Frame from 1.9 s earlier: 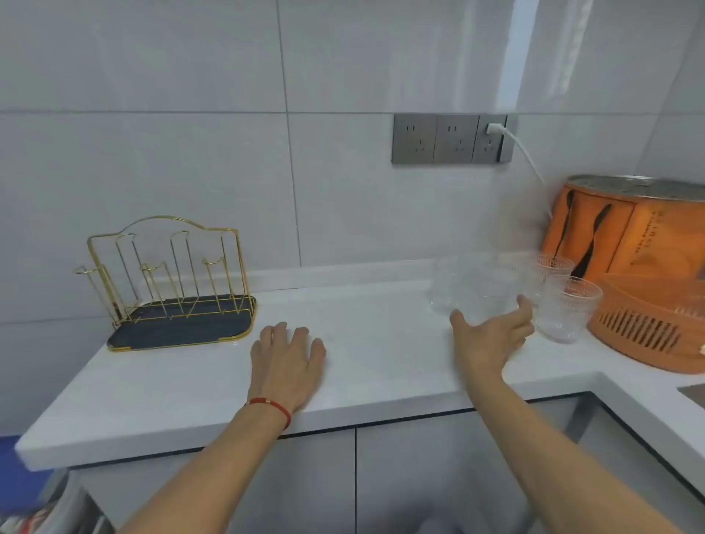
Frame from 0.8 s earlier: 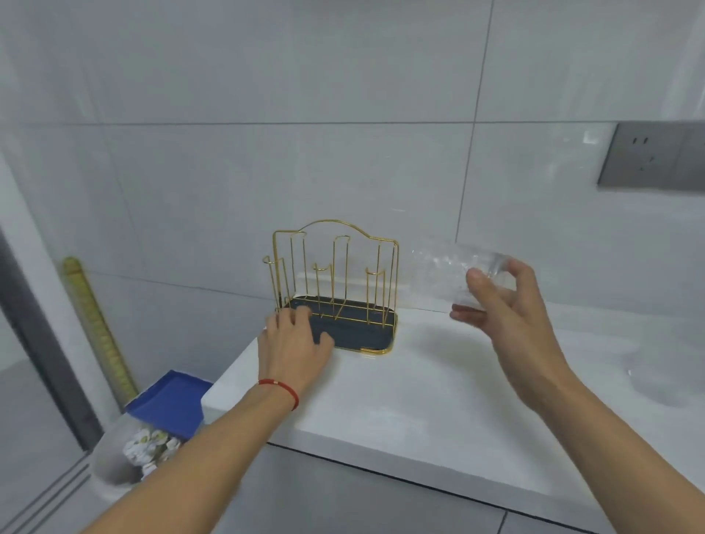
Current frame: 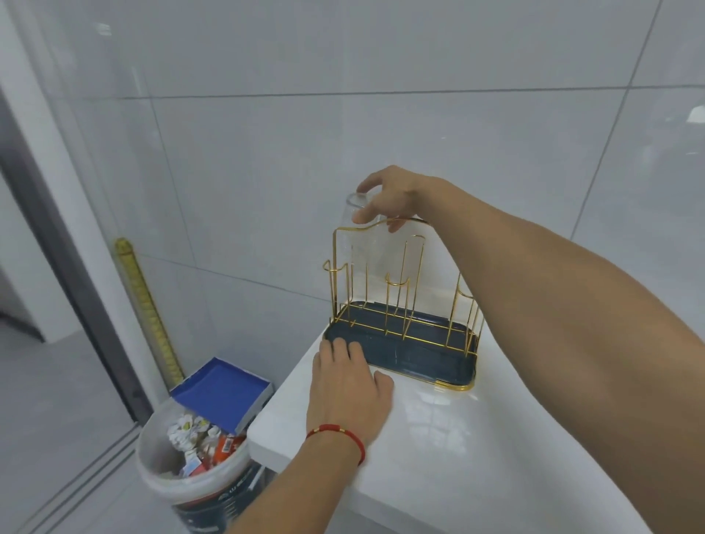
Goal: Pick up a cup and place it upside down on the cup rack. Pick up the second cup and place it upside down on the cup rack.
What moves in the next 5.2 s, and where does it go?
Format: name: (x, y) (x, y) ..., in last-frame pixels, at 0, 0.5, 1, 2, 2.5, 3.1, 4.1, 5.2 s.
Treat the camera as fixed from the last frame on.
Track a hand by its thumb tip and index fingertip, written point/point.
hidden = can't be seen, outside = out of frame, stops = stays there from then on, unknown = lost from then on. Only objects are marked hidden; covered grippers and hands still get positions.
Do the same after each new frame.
clear ribbed glass cup: (363, 224) (364, 253) stops
clear ribbed glass cup: hidden hidden hidden outside (684, 443) (623, 301) (422, 255) (418, 264)
left hand: (377, 365)/(357, 351) (376, 366)/(358, 357) (381, 370)/(368, 357) (661, 462)/(643, 426) outside/(678, 384) (448, 394)/(437, 364) (448, 393)/(434, 366) (494, 410)/(478, 402)
right hand: (353, 222)/(358, 192) (360, 246)/(355, 227) (491, 244)/(466, 232) outside (682, 489)/outside (657, 279)/(672, 275) (406, 249)/(413, 229) outside

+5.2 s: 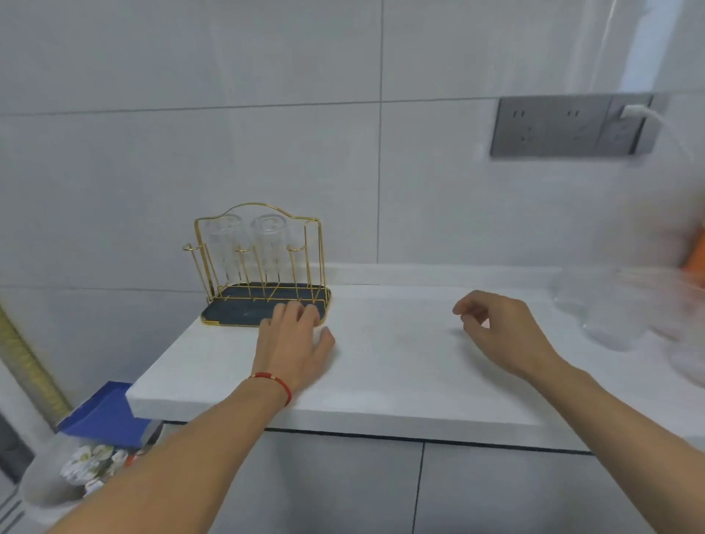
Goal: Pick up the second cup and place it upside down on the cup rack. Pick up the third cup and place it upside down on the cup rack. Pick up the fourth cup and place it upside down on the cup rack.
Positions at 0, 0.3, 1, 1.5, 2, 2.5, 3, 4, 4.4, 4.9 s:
clear ribbed glass cup: (693, 347) (693, 347) outside (507, 352) (375, 299) (352, 195) (314, 232) (312, 239) stops
clear ribbed glass cup: (617, 314) (617, 314) (617, 314) (617, 314) (617, 314) (617, 314) (617, 314) (617, 314) (617, 314) (601, 298)
left hand: (324, 329)/(315, 328) (498, 338)/(488, 333) (509, 359)/(492, 341) (509, 330)/(476, 294) (318, 302)/(320, 298) (307, 332)/(300, 319) (307, 331)/(299, 323) (311, 339)/(311, 333) (474, 323)/(471, 319) (510, 346)/(499, 315)
right hand: (471, 319)/(455, 317) (623, 356)/(605, 340) (675, 339)/outside (481, 382)/(505, 314) (388, 291)/(401, 274) (346, 189)/(375, 167) (317, 227)/(312, 206) (461, 317)/(443, 299) (597, 317)/(674, 301) (572, 302)/(633, 290)

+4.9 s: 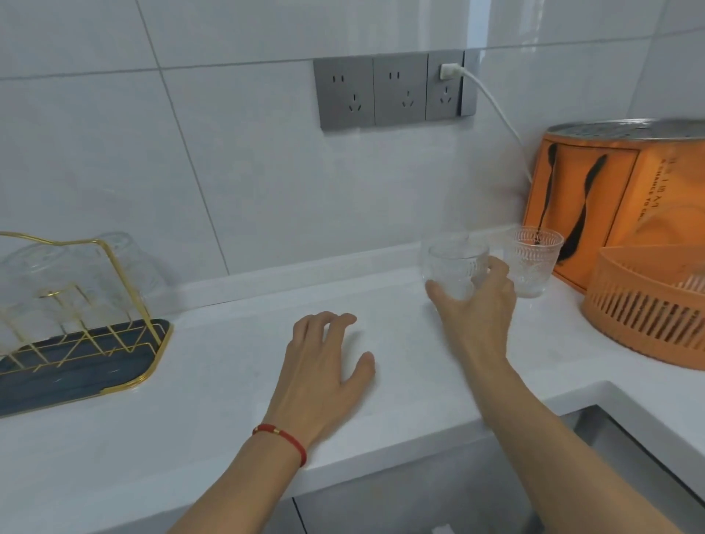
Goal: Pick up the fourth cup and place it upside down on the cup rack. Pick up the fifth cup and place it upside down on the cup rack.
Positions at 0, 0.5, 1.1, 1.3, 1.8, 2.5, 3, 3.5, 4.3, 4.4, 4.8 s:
clear ribbed glass cup: (458, 270) (320, 328) (56, 366) outside outside outside stops
clear ribbed glass cup: (440, 261) (440, 261) (440, 261) (440, 261) (440, 261) (440, 261) (440, 261) (447, 251) (247, 349) (220, 354) (76, 346)
left hand: (366, 354)/(356, 317) (325, 329)/(299, 294) (48, 424)/(37, 396) (60, 429)/(50, 398) (65, 426)/(56, 399) (53, 434)/(57, 405) (265, 360)/(259, 325) (313, 353)/(306, 325) (229, 340)/(211, 315) (197, 349)/(178, 322) (64, 407)/(66, 387)
right hand: (430, 283)/(482, 258) (327, 348)/(335, 284) (73, 365)/(99, 313) outside outside outside (386, 295)/(386, 268) (423, 265)/(470, 249) (280, 333)/(267, 305) (248, 336)/(238, 311) (106, 350)/(89, 308)

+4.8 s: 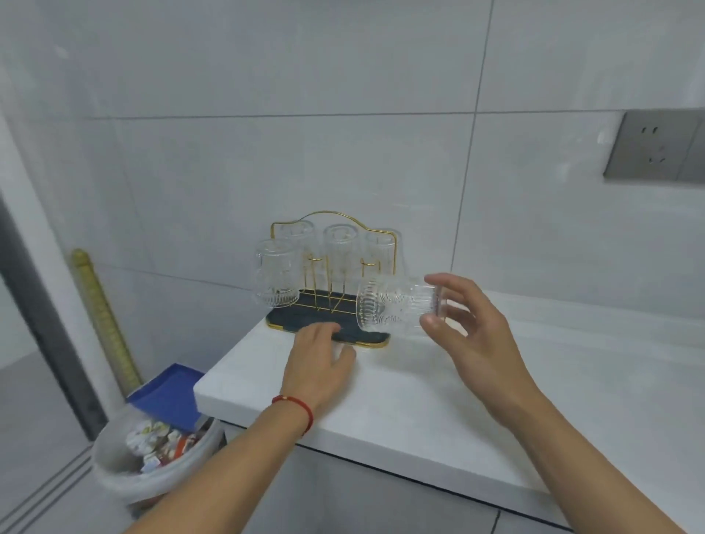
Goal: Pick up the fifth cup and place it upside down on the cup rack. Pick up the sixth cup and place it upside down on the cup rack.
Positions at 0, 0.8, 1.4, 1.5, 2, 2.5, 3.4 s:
clear ribbed glass cup: (399, 305) (315, 290) stops
clear ribbed glass cup: outside outside outside outside outside (619, 345) (390, 255)
left hand: (343, 342)/(340, 328) (373, 362)/(370, 346) (427, 356)/(426, 324) (499, 364)/(499, 330) (577, 393)/(576, 352) (615, 376)/(552, 310) (404, 368)/(395, 343)
right hand: (422, 315)/(425, 282) (303, 266)/(303, 247) (574, 370)/(572, 339) (627, 373)/(651, 342) outside (585, 372)/(629, 326) (392, 237)/(422, 209)

